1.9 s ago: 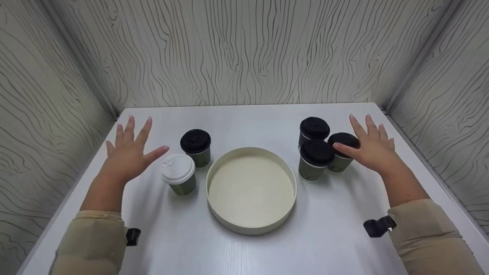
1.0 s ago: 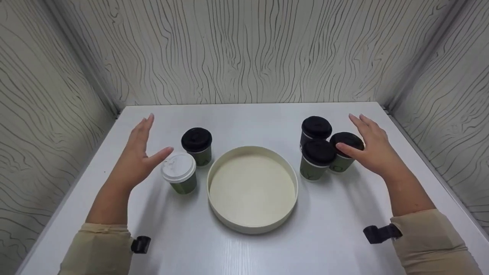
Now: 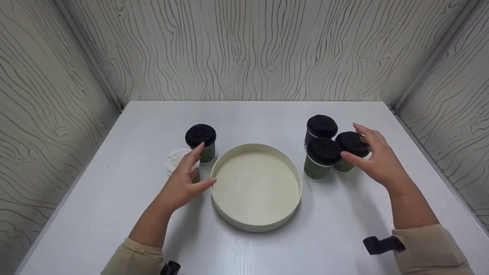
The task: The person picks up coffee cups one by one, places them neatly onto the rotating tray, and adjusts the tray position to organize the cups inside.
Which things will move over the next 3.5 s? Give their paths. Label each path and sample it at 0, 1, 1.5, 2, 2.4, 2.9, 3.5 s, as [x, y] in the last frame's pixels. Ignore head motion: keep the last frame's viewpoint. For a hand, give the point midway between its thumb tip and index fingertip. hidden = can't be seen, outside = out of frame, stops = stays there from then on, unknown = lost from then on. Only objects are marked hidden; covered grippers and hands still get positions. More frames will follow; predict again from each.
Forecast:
left hand: [216, 167] [224, 186] [223, 187] stops
right hand: [353, 146] [360, 159] [361, 163] [357, 166] [352, 169] [343, 168] [337, 163]

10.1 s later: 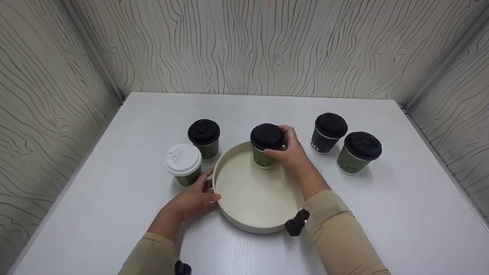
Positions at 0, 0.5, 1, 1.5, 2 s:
right hand: [277, 145] [279, 146] [281, 145] [295, 138] [319, 131]

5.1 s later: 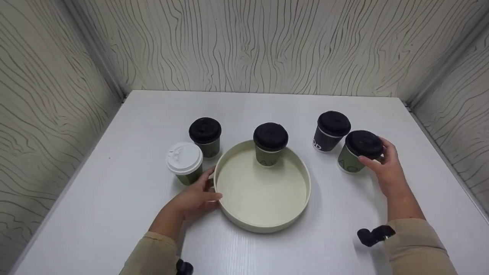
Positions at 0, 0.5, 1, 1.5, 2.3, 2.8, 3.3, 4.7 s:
green coffee cup with black lid: [360, 151] [360, 152] [361, 153] [368, 149] [361, 139] [343, 136] [322, 143] [294, 156]
right hand: [373, 152] [372, 153] [374, 153] [383, 152] [377, 143] [359, 139] [337, 144] [307, 157]

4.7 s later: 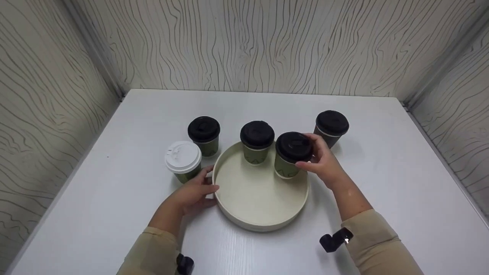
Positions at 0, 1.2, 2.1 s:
right hand: [306, 156] [301, 156] [318, 149]

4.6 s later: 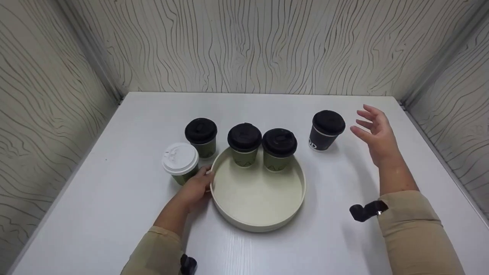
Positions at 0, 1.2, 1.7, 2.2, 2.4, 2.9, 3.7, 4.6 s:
right hand: [362, 123] [349, 130] unknown

